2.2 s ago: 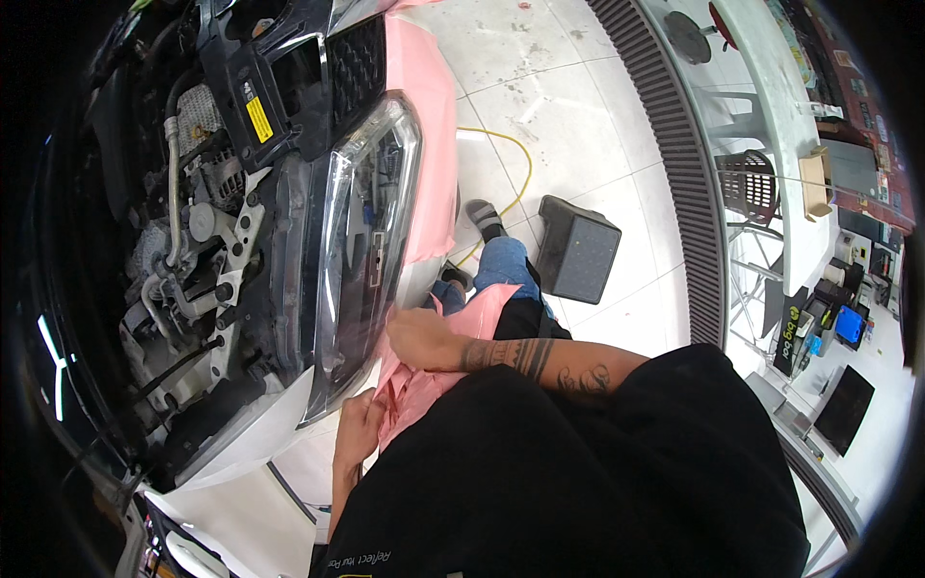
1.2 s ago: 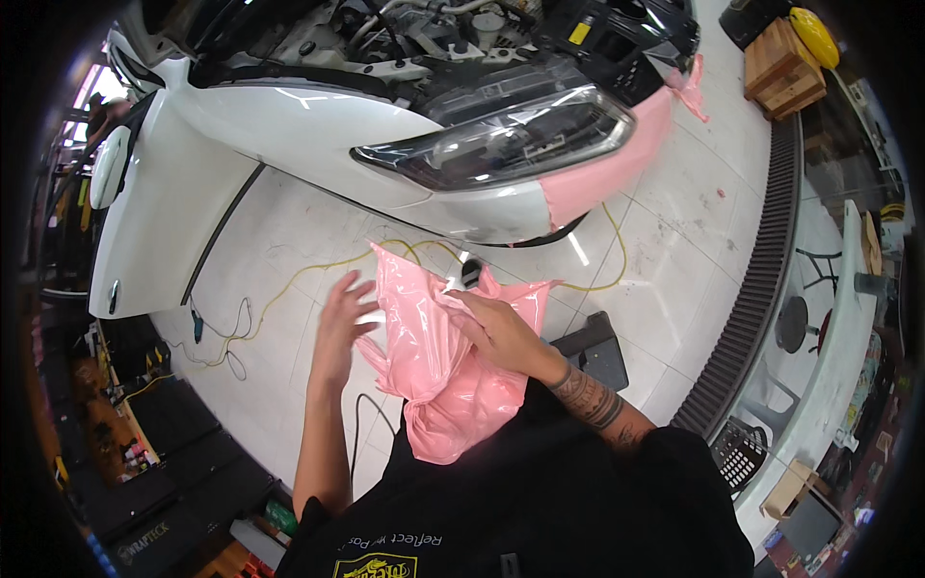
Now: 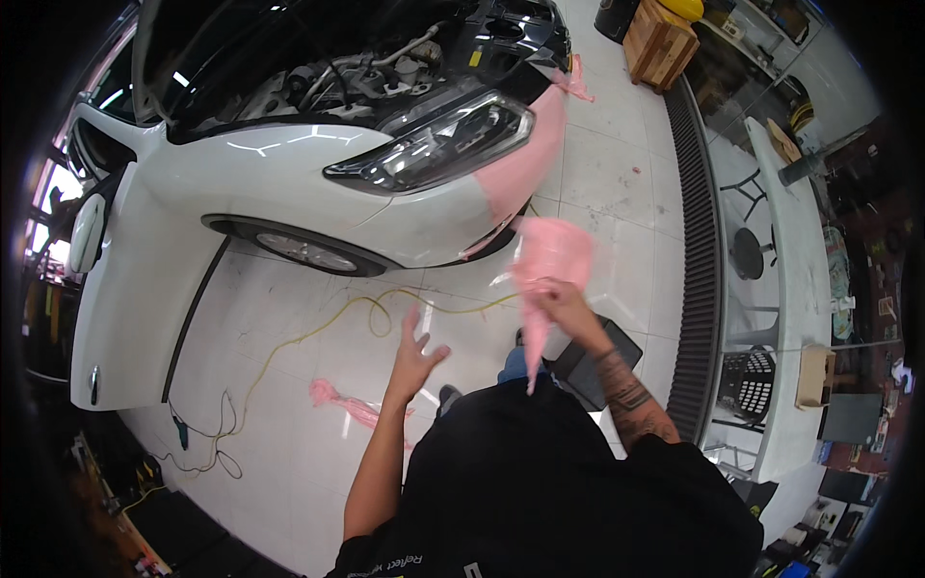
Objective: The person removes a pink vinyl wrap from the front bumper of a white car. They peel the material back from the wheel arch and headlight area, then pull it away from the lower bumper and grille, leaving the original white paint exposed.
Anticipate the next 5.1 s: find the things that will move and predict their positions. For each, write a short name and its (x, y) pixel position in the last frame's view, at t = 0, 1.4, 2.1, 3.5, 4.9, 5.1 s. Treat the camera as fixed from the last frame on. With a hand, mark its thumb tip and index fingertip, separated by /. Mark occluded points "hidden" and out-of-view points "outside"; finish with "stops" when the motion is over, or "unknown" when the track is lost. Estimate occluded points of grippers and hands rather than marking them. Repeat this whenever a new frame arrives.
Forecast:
crumpled pink vinyl sheet: (549, 267) (446, 416) stops
black plastic step stool: (596, 364) (596, 364) (596, 364) (578, 331) (565, 309) (565, 309)
small pink vinyl scrap: hidden (528, 271) (561, 247) (491, 311) stops
left hand: (445, 344)/(426, 316) (490, 268)/(490, 272) (486, 283)/(482, 284) (480, 265)/(466, 279) (477, 261)/(475, 270) (477, 257)/(473, 271)
right hand: (543, 301)/(541, 298) (524, 267)/(524, 274) (560, 253)/(561, 259) (562, 340)/(565, 335) (469, 252)/(466, 258) (473, 252)/(472, 256)

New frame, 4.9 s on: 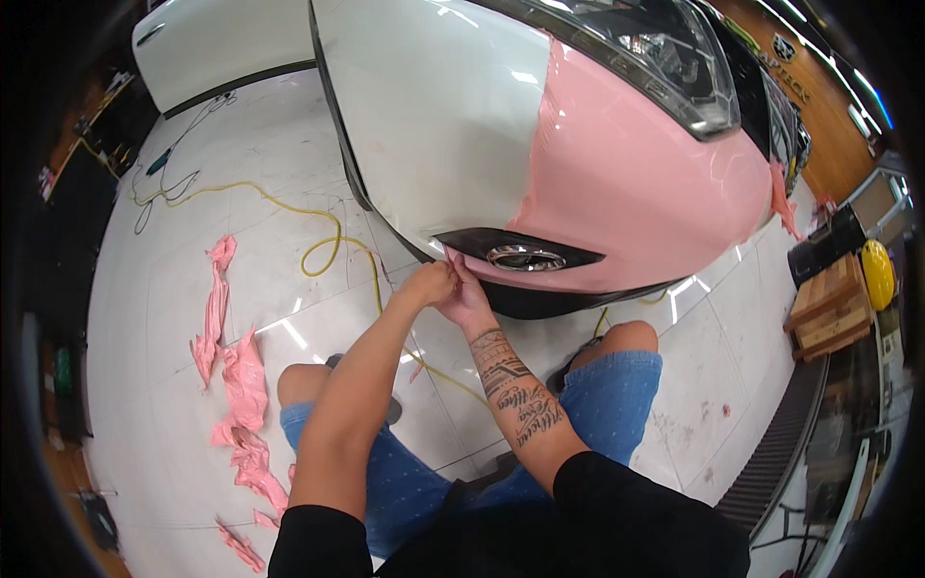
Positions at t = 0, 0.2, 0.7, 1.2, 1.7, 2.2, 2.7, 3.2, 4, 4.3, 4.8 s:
pink vinyl wrap section: (636, 181) (647, 196) (632, 192) (642, 196) (653, 216) (697, 241) (620, 185) (638, 192) (707, 224) (685, 210) (635, 187)
left hand: (458, 279)/(444, 288) (461, 266)/(435, 280) (459, 254)/(461, 264) (487, 286)/(486, 293) (542, 346)/(539, 357) (541, 324)/(524, 351) (560, 280)/(554, 287) (553, 293)/(540, 296) (632, 326)/(620, 345) (654, 327)/(657, 342) (650, 364)/(637, 364)
right hand: (461, 254)/(449, 258) (467, 261)/(459, 264) (462, 263)/(461, 277) (495, 289)/(499, 307) (556, 346)/(563, 370) (586, 382)/(587, 404) (586, 330)/(566, 341) (567, 287)/(533, 277) (644, 320)/(629, 350) (656, 327)/(634, 340) (652, 273)/(642, 288)

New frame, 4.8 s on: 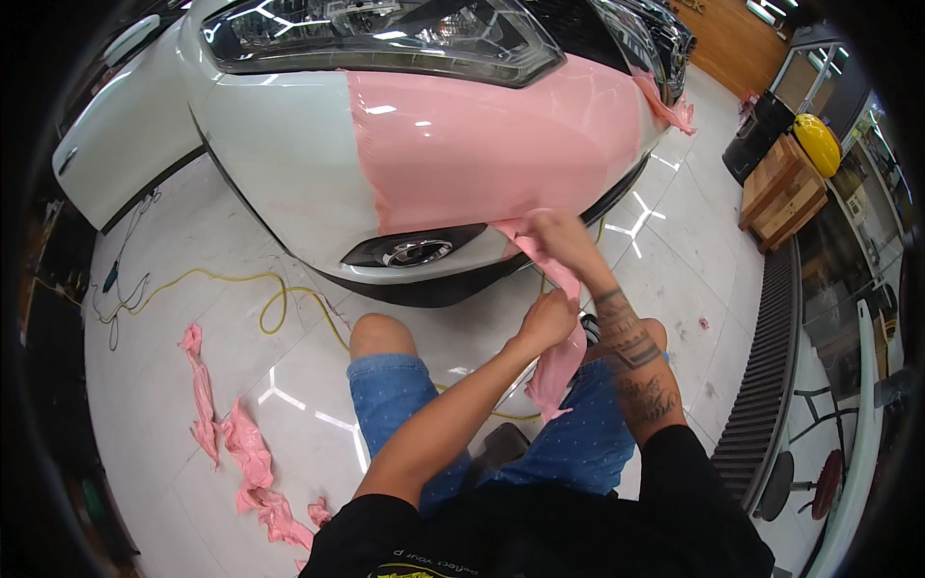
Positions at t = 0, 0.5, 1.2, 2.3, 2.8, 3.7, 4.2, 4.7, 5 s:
left hand: (571, 303)/(561, 308) (536, 339)/(544, 331) (475, 230)/(480, 230) (481, 249)/(473, 241) (455, 239)/(460, 233) (466, 233)/(467, 233) (444, 236)/(452, 235) (460, 237)/(458, 228) (460, 243)/(457, 234)
right hand: (531, 221)/(531, 238) (502, 221)/(495, 221) (507, 234)/(501, 231) (507, 239)/(500, 235) (502, 235)/(492, 231) (505, 231)/(497, 239) (500, 251)/(488, 243) (467, 232)/(467, 244) (459, 231)/(456, 243)

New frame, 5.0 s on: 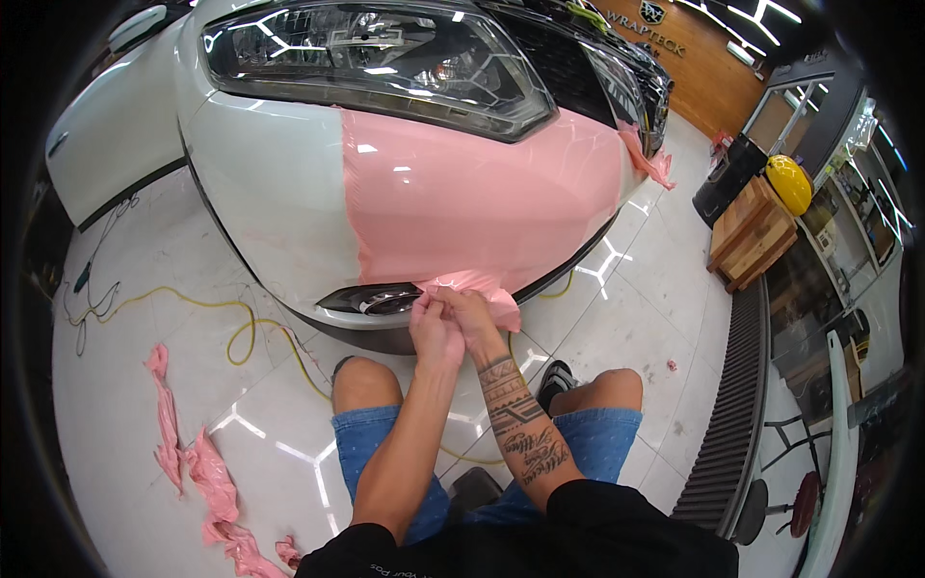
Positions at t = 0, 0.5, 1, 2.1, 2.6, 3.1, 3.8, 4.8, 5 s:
pink vinyl wrap section: (470, 199) (472, 202) (476, 203) (474, 202) (477, 197) (471, 215) (474, 207) (483, 209) (487, 212)
left hand: (436, 296)/(433, 287) (364, 310)/(365, 300) (392, 289)/(400, 283) (388, 299)/(391, 290) (388, 284)/(388, 281) (393, 308)/(391, 307) (376, 281)/(395, 298) (379, 292)/(376, 288) (374, 299)/(370, 298)
right hand: (437, 285)/(433, 297) (427, 288)/(422, 286) (440, 288)/(436, 288) (446, 295)/(443, 299) (445, 291)/(440, 296) (444, 297)/(428, 298) (397, 280)/(398, 308) (420, 283)/(437, 315) (411, 293)/(424, 325)

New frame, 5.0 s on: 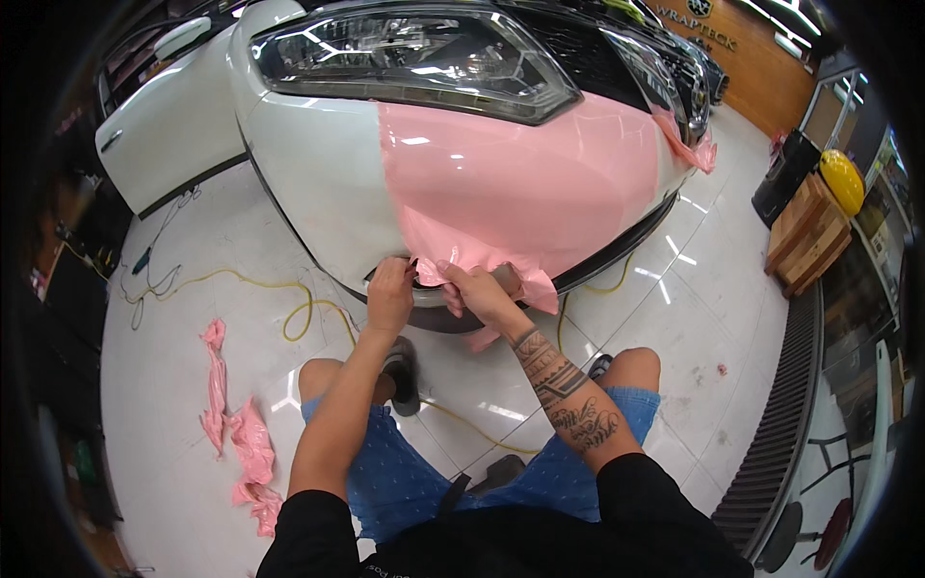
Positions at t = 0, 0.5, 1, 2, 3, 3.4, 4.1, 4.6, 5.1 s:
pink vinyl wrap section: (513, 191) (501, 189) (510, 187) (494, 201) (459, 186) (474, 180) (464, 171) (479, 169) (465, 174)
left hand: (412, 272)/(408, 271) (424, 346)/(420, 344) (414, 239)/(404, 241) (425, 236)/(427, 276) (371, 233)/(372, 251) (397, 235)/(383, 245) (386, 246)/(385, 273) (551, 254)/(539, 274) (497, 287)/(494, 314)
right hand: (442, 265)/(454, 295) (417, 290)/(416, 300) (452, 256)/(438, 273) (465, 253)/(452, 262) (456, 280)/(440, 288) (481, 297)/(473, 302) (460, 294)/(457, 285) (501, 294)/(495, 292) (492, 287)/(477, 303)

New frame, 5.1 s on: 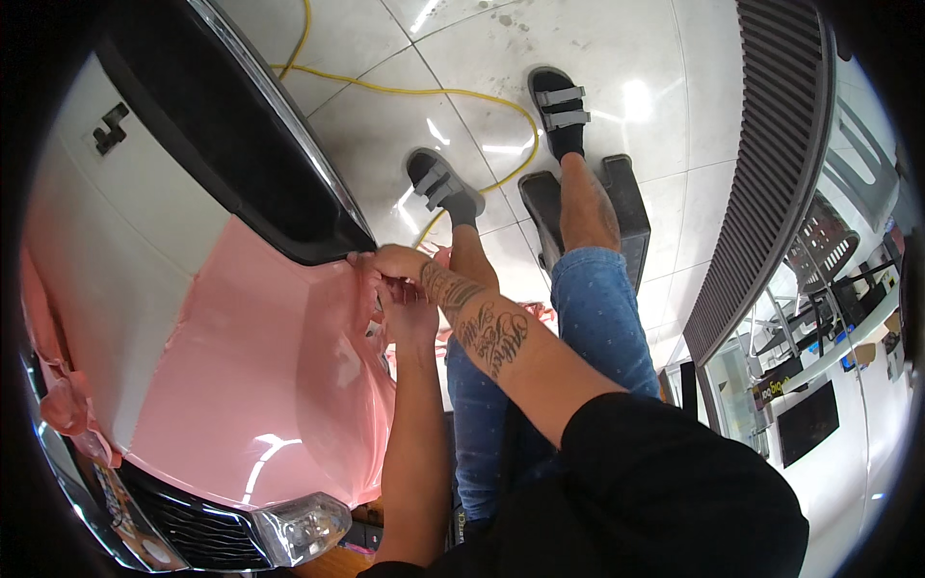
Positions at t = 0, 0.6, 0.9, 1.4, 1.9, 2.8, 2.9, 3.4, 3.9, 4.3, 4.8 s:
pink vinyl wrap section: (267, 376) (277, 379) (280, 390) (279, 375) (298, 384) (304, 401) (299, 394) (302, 394) (288, 383) (274, 395) (283, 408)
left hand: (366, 277)/(392, 262) (362, 306)/(372, 287) (366, 326)/(369, 293) (385, 320)/(406, 303) (380, 321)/(392, 302) (375, 393)/(385, 364) (376, 402)/(387, 373) (409, 368)/(420, 338) (410, 362)/(431, 339) (365, 417)/(399, 419) (357, 270)/(391, 231)
right hand: (356, 264)/(377, 276) (370, 311)/(390, 312) (377, 353)/(384, 345) (340, 286)/(359, 284) (354, 293)/(366, 284) (393, 380)/(391, 371) (397, 388)/(394, 378) (333, 284)/(349, 253) (330, 248)/(335, 251) (329, 277)/(327, 278) (310, 231)/(325, 222)

